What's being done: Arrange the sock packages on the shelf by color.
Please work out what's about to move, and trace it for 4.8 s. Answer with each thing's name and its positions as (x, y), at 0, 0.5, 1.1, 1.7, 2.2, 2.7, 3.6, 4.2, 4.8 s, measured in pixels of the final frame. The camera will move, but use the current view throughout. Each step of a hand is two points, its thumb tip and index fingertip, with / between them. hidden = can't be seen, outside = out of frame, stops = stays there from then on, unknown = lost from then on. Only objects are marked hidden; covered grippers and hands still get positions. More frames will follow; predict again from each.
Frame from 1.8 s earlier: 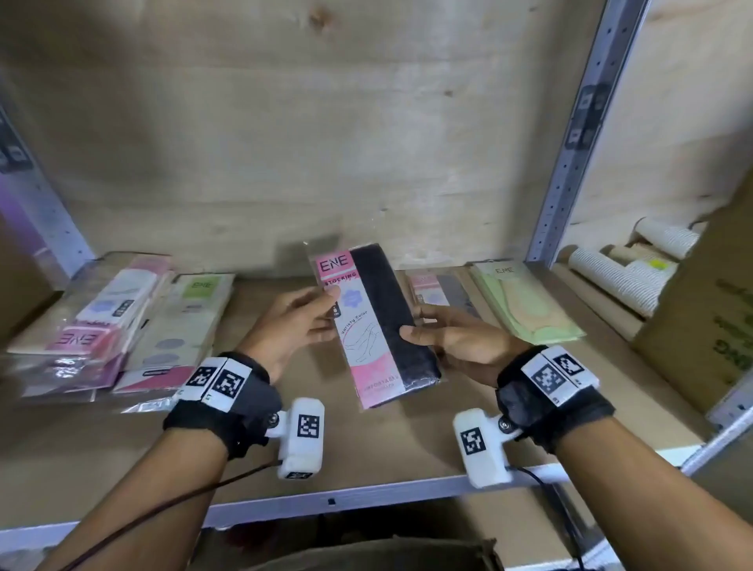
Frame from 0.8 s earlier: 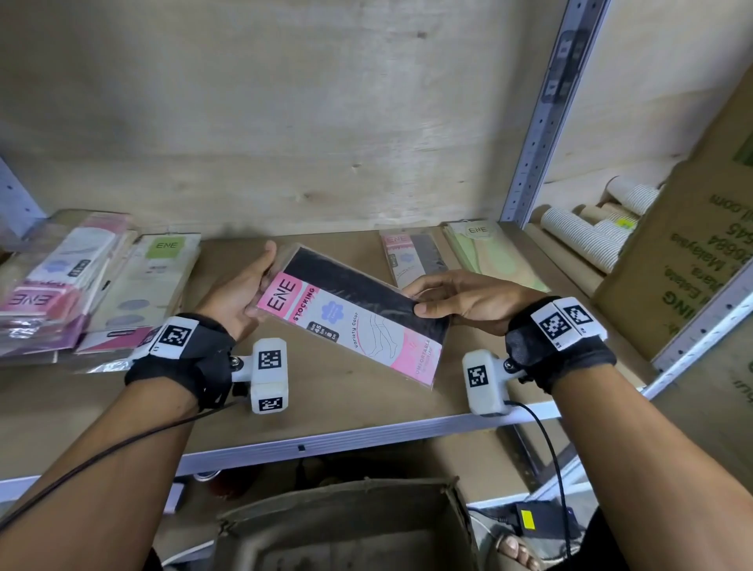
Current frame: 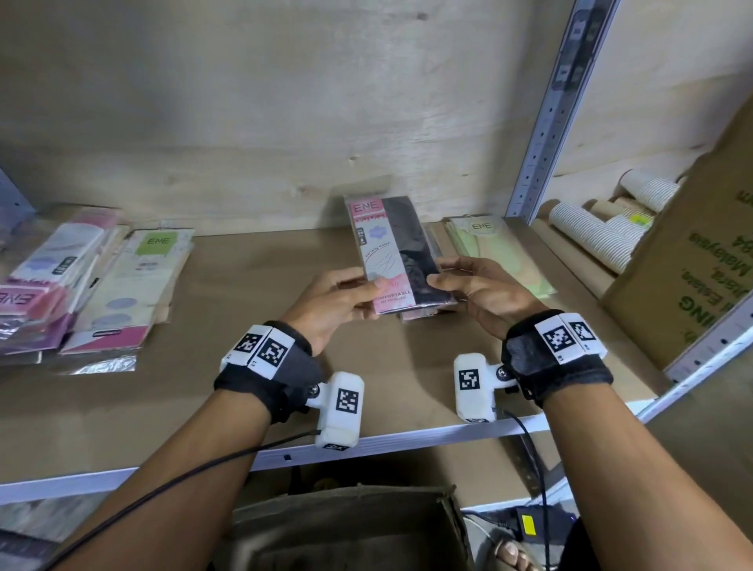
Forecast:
black stocking package with pink label: (398, 254) (418, 260) (424, 266) (408, 261) stops
green package of grey socks: (132, 290) (132, 290) (132, 290) (132, 290) (132, 290) (132, 284) (243, 265) (290, 282) (294, 317)
left hand: (385, 284)/(389, 277) (399, 282)/(393, 277) (403, 295)/(393, 283) (331, 266)/(319, 264) (78, 260)/(82, 276) (21, 271)/(26, 289) (190, 220)/(223, 238) (247, 257)/(257, 255) (217, 252)/(219, 254)
right hand: (429, 284)/(429, 268) (444, 289)/(451, 270) (447, 296)/(458, 276) (415, 262)/(420, 246) (196, 299)/(194, 300) (111, 310)/(173, 280) (284, 283)/(281, 267) (328, 279)/(347, 264) (344, 324)/(331, 315)

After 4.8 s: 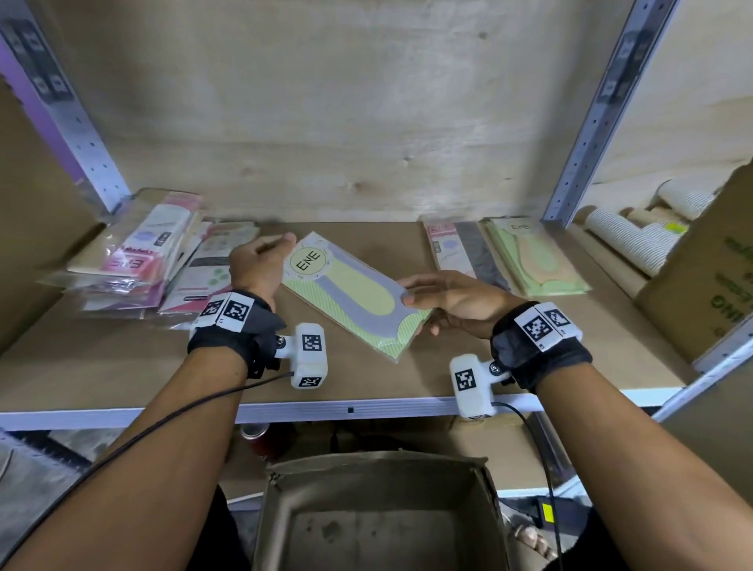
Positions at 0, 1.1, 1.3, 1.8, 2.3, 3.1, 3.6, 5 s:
green package of grey socks: (355, 294) (506, 226) (534, 230) (537, 247) (540, 252) stops
beige stocking package with pink label: (212, 266) (212, 266) (212, 266) (212, 266) (212, 266) (212, 266) (212, 266) (296, 227)
left hand: (293, 235)/(292, 237) (493, 245)/(480, 242) (515, 249)/(505, 246) (524, 260)/(503, 249) (523, 263)/(506, 251) (368, 249)/(363, 260) (201, 231)/(203, 244) (271, 248)/(270, 250)
right hand: (403, 301)/(389, 294) (540, 257)/(534, 251) (568, 262)/(577, 257) (576, 275)/(574, 270) (581, 276)/(577, 275) (483, 276)/(481, 277) (294, 269)/(289, 268) (341, 223)/(321, 232)

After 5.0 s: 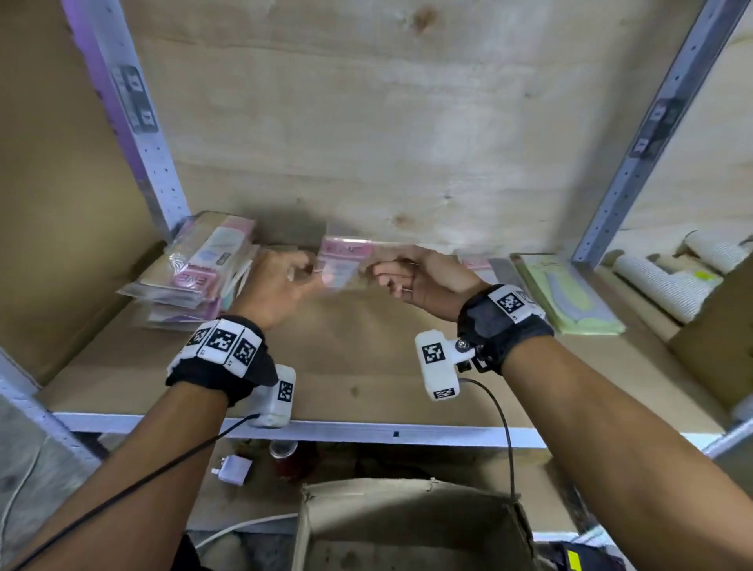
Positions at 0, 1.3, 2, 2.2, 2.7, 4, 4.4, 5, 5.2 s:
beige stocking package with pink label: (349, 255) (413, 333) (420, 323) (422, 310) (414, 293) (428, 294) (430, 287) stops
left hand: (332, 275)/(331, 277) (346, 264)/(340, 292) (360, 251)/(363, 282) (333, 243)/(355, 267) (409, 321)/(408, 316) (416, 319)/(408, 309) (401, 304)/(382, 294) (239, 270)/(244, 270) (228, 270)/(230, 269)
right hand: (396, 255)/(378, 262) (463, 332)/(454, 329) (481, 320)/(470, 317) (478, 312)/(471, 308) (439, 319)/(444, 306) (449, 317)/(459, 309) (443, 307)/(451, 294) (302, 292)/(302, 287) (277, 285)/(280, 284)

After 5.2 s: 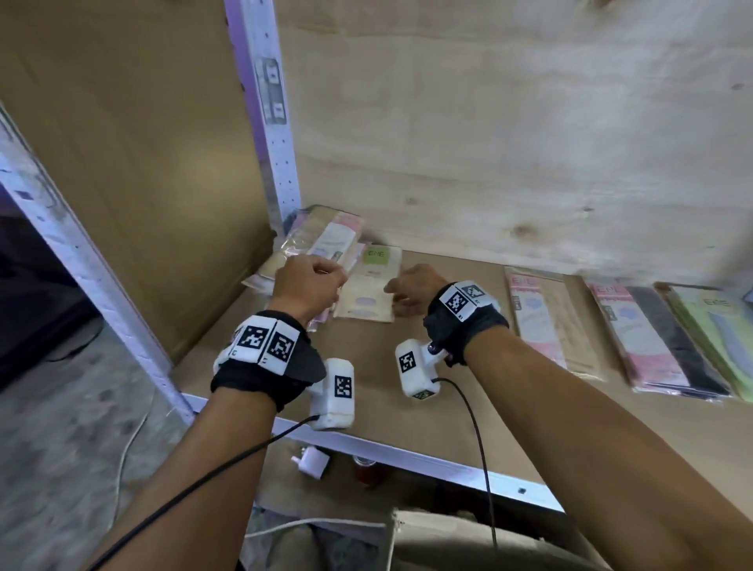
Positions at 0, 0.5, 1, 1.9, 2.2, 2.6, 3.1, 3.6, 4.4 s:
green package of grey socks: (369, 283) (365, 277) (460, 295) (529, 324) (555, 313) (569, 314) (703, 302) (741, 333) (734, 339)
left hand: (344, 273)/(348, 273) (341, 266)/(345, 266) (460, 249)/(441, 267) (503, 284)/(507, 282) (539, 312)/(534, 307) (556, 352)/(545, 334) (704, 343)/(698, 330) (747, 363)/(720, 341) (737, 365)/(717, 350)
right hand: (385, 292)/(389, 291) (372, 295)/(377, 291) (481, 290)/(488, 288) (591, 342)/(583, 333) (598, 344)/(609, 335) (608, 357)/(606, 338) outside outside outside

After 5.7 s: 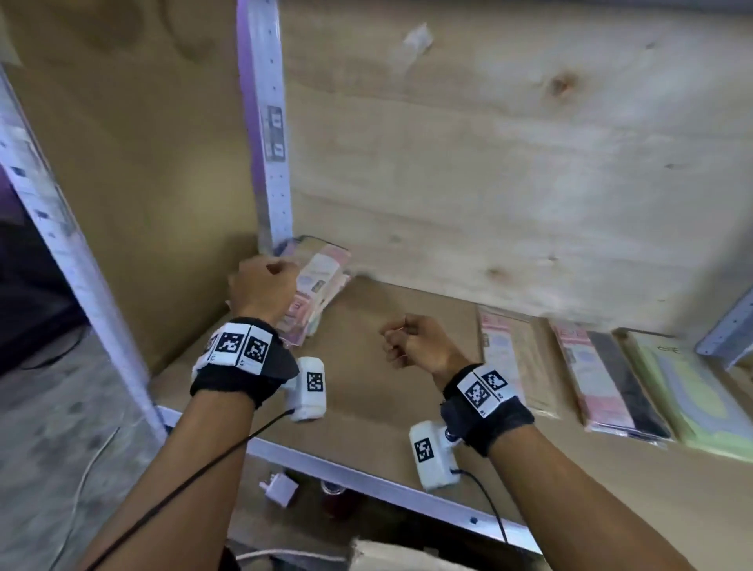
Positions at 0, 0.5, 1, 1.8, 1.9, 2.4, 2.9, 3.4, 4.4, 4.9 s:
beige stocking package with pink label: (308, 274) (301, 279) (360, 322) (484, 349) (488, 338) (515, 345) (499, 379) (508, 383) (530, 345) (519, 358)
left hand: (288, 263)/(288, 273) (267, 294)/(275, 296) (309, 286)/(311, 282) (434, 318)/(428, 318) (437, 321)/(429, 318) (526, 376)/(512, 362) (433, 299)/(432, 312) (436, 293)/(425, 329) (516, 369)/(508, 357) (504, 387)/(488, 369)
right hand: (391, 337)/(384, 334) (308, 300)/(323, 297) (396, 333)/(388, 330) (583, 361)/(564, 351) (580, 359)/(563, 352) (537, 372)/(528, 357) (548, 397)/(534, 389) (575, 397)/(548, 381) (556, 385)/(553, 369) (545, 392)/(557, 378)

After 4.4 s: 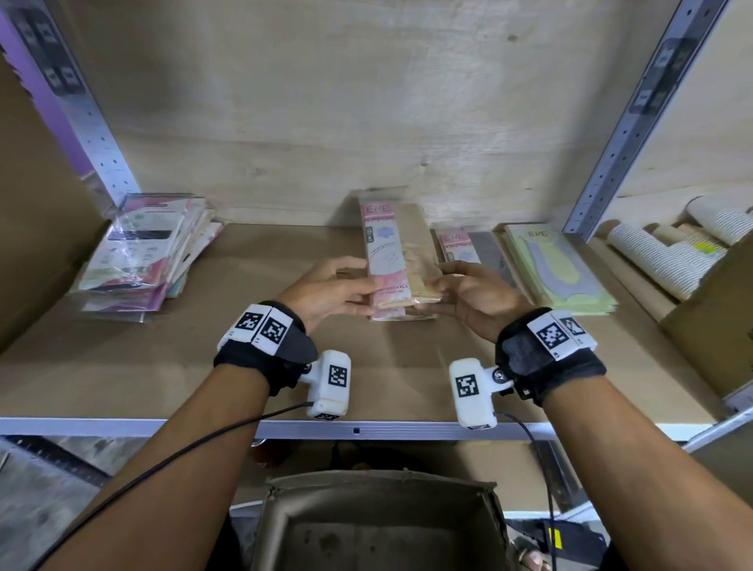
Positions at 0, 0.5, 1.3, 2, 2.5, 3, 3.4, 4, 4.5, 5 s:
beige stocking package with pink label: (400, 254) (398, 271) (400, 273) (396, 253) stops
black stocking package with pink label: (138, 244) (138, 244) (138, 244) (138, 244) (114, 243) (180, 252) (260, 261) (391, 291) (406, 305) (402, 300)
left hand: (385, 281)/(383, 271) (385, 302)/(373, 289) (379, 291)/(365, 277) (147, 229)/(146, 225) (91, 262)/(101, 267) (176, 221)/(183, 240) (252, 237)/(257, 238) (342, 233)/(342, 232) (329, 216)/(326, 254) (342, 239)/(349, 265)
right hand: (427, 287)/(425, 273) (425, 297)/(437, 282) (422, 294)/(431, 280) (260, 274)/(257, 274) (154, 267)/(153, 264) (227, 279)/(235, 268) (325, 327)/(313, 285) (430, 305)/(422, 293) (464, 312)/(457, 297) (467, 307)/(461, 300)

